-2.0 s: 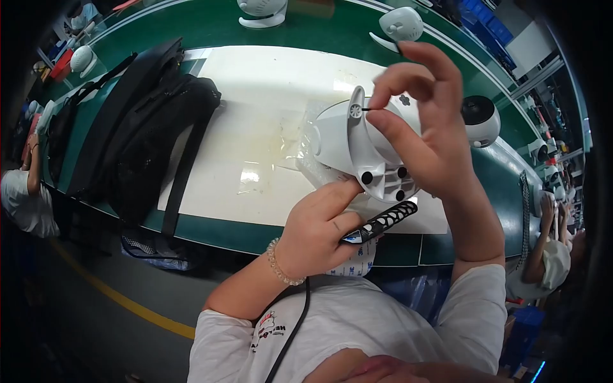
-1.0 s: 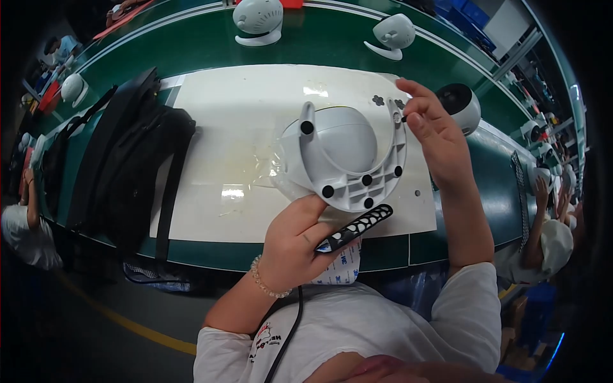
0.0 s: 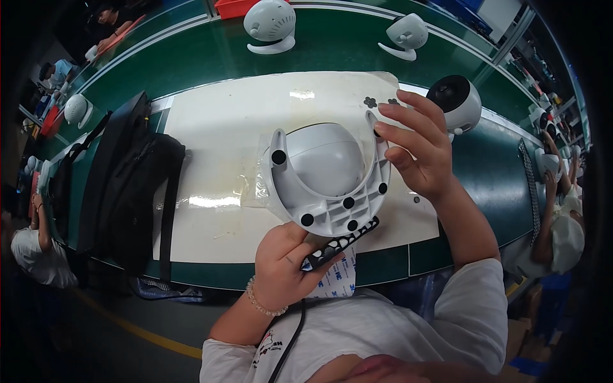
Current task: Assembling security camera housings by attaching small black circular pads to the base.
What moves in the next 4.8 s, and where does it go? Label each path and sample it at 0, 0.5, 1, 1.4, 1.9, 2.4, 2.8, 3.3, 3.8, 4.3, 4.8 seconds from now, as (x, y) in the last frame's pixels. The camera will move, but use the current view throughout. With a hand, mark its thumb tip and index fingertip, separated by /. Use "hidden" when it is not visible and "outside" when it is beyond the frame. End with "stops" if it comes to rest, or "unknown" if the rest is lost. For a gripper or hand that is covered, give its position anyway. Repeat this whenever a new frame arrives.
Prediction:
white security camera housing: (328, 174) (343, 120) (373, 38) (392, 45) stops
white security camera housing: (406, 35) (406, 35) (406, 35) (431, 37) (466, 50) (345, 150) (312, 166) stops
sheet of black adhesive pads: (339, 251) (334, 257) (329, 265) (323, 272) (323, 259) (325, 255) (304, 252) (314, 253) (329, 252) (332, 246) (336, 244)
small black round pad: (279, 157) (310, 84) hidden hidden hidden hidden hidden hidden hidden hidden hidden
left hand: (334, 253)/(326, 240) (328, 265)/(315, 254) (320, 276)/(312, 260) (313, 285)/(309, 262) (317, 268)/(308, 254) (320, 264)/(310, 245) (300, 264)/(292, 238) (307, 258)/(297, 249) (314, 257)/(323, 238) (304, 257)/(324, 235) (321, 263)/(323, 242)
right hand: (386, 147)/(381, 126) (384, 67)/(372, 74) (386, 65)/(389, 61) (404, 61)/(412, 53) (456, 48)/(458, 53) (399, 85)/(367, 96) (359, 212)/(375, 150) (357, 248)/(349, 232) (349, 262)/(345, 262) (354, 276)/(343, 283) (349, 298)/(343, 331)

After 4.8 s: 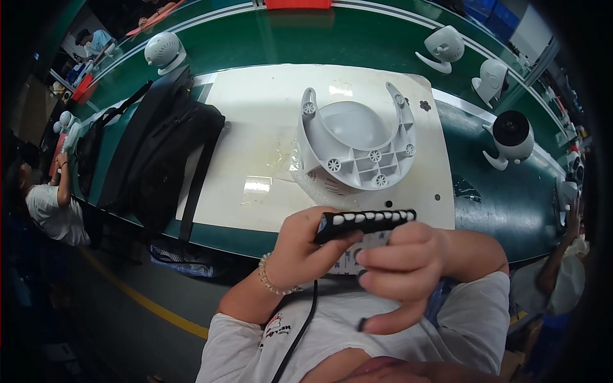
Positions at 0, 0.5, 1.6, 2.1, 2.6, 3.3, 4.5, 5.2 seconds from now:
sheet of black adhesive pads: (364, 228) (357, 225) (355, 227) (356, 223) (356, 223) (356, 231) (340, 229) (349, 230)
small black round pad: (362, 275) (373, 150) (376, 192) (381, 189) (381, 189) (381, 189) hidden hidden
small black round pad: (362, 325) (390, 141) hidden (410, 160) stops
small black round pad: hidden hidden hidden hidden hidden hidden (368, 203) (347, 135)
small black round pad: hidden hidden hidden hidden hidden hidden (409, 208) (373, 114)
left hand: (347, 245)/(353, 223) (333, 230)/(351, 209) (331, 228)/(350, 209) (331, 225)/(346, 207) (332, 225)/(342, 209) (351, 244)/(329, 224) (348, 233)/(328, 221) (350, 231)/(334, 219)
right hand: (373, 278)/(364, 308) (387, 174)/(379, 144) (402, 214)/(382, 196) (414, 163)/(414, 157) (421, 182)/(424, 162) (393, 225)/(398, 211) (372, 232)/(396, 206) (361, 187)/(371, 106)

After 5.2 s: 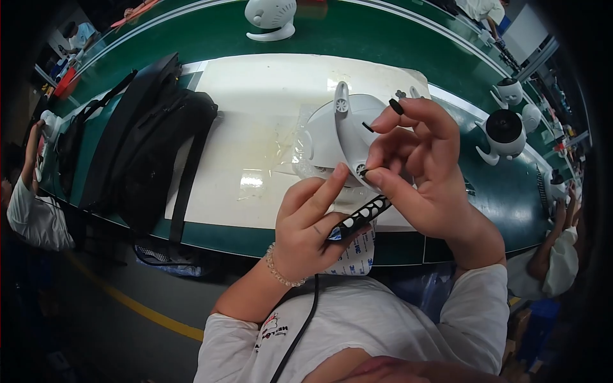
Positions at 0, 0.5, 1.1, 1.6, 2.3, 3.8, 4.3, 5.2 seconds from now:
white security camera housing: (352, 134) (358, 134) (350, 142) (366, 137) (372, 137) (461, 47) stops
white security camera housing: (270, 16) (270, 16) (270, 16) (270, 16) (270, 16) (386, 25) (396, 49) (368, 142)
sheet of black adhesive pads: (357, 224) (355, 225) (362, 224) (364, 224) (357, 221) (364, 237) (364, 231) (360, 230)
small black round pad: (365, 172) (354, 153) (369, 175) (367, 176) (351, 175) hidden hidden hidden
small black round pad: (368, 126) (357, 117) (345, 107) (347, 112) (331, 111) hidden hidden hidden
small black round pad: (396, 106) (374, 75) (349, 43) (435, 94) (415, 108) hidden hidden hidden
left hand: (358, 226)/(342, 214) (356, 224)/(343, 215) (359, 228)/(346, 214) (360, 225)/(344, 219) (353, 222)/(339, 215) (350, 247)/(349, 230) (353, 242)/(350, 225) (354, 245)/(345, 211)
right hand: (376, 181)/(399, 98) (375, 204)/(363, 152) (355, 109)/(353, 46) (433, 102)/(435, 84) (426, 127)/(423, 103) (382, 60)/(384, 57) (417, 35)/(410, 43) (395, 227)/(393, 207)

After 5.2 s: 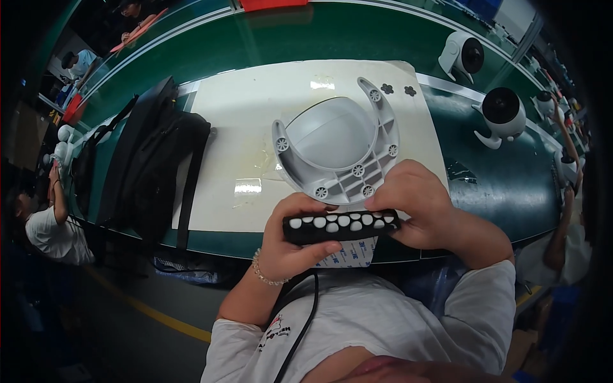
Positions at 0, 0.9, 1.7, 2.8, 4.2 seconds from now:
sheet of black adhesive pads: (341, 229) (334, 231) (333, 232) (333, 228) (335, 241)
left hand: (338, 243)/(325, 211) (336, 238)/(323, 234) (333, 239)/(323, 235) (325, 235)/(311, 222) (324, 241)/(316, 231)
right hand: (379, 224)/(369, 204) (372, 226)/(373, 219) (371, 237)/(365, 213) (385, 223)/(386, 217) (390, 229)/(376, 217)

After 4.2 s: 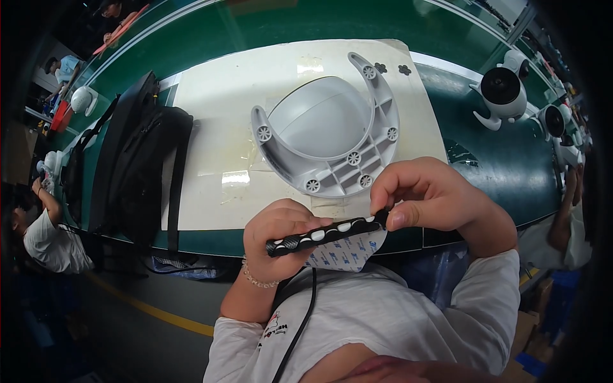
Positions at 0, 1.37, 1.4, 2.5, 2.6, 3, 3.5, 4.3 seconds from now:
left hand: (319, 235)/(309, 226) (308, 239)/(309, 230) (307, 239)/(308, 229) (311, 233)/(312, 223) (313, 234)/(313, 222) (316, 233)/(315, 223) stops
right hand: (392, 223)/(376, 210) (384, 230)/(371, 215) (383, 230)/(371, 215) (390, 194)/(375, 191) (403, 181)/(390, 174) (404, 190)/(399, 172) (363, 235)/(360, 209) (407, 203)/(402, 198)

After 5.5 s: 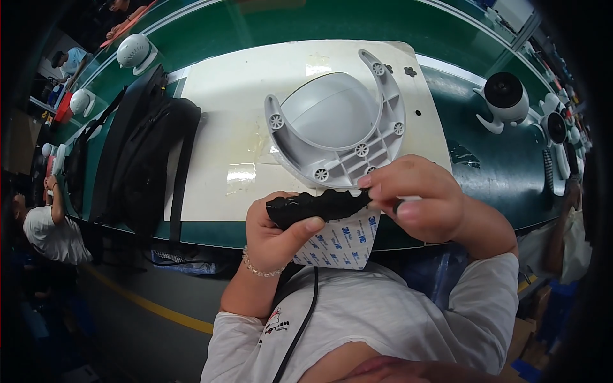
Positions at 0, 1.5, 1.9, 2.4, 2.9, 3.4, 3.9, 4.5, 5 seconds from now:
sheet of black adhesive pads: (326, 214) (341, 235) (351, 216) (347, 213) (349, 211) (354, 204) (353, 203) (350, 202) (344, 207)
small black round pad: hidden (360, 199) (378, 119) (345, 153) (374, 172) stops
small black round pad: hidden (379, 195) (416, 104) (404, 115) (394, 123) (416, 131) (398, 127) stops
left hand: (317, 220)/(311, 211) (338, 233)/(330, 228) (338, 224)/(336, 214) (329, 216)/(340, 196) (329, 212)/(341, 194) (329, 212)/(341, 193) (333, 210)/(339, 195) (340, 207)/(335, 195) (340, 209)/(335, 196)
right hand: (383, 205)/(390, 212) (379, 222)/(370, 192) (385, 163)/(413, 92) (376, 197)/(356, 197) (387, 180)/(394, 114) (408, 159)/(410, 133) (401, 129)/(399, 118) (421, 148)/(399, 125) (413, 167)/(401, 147)

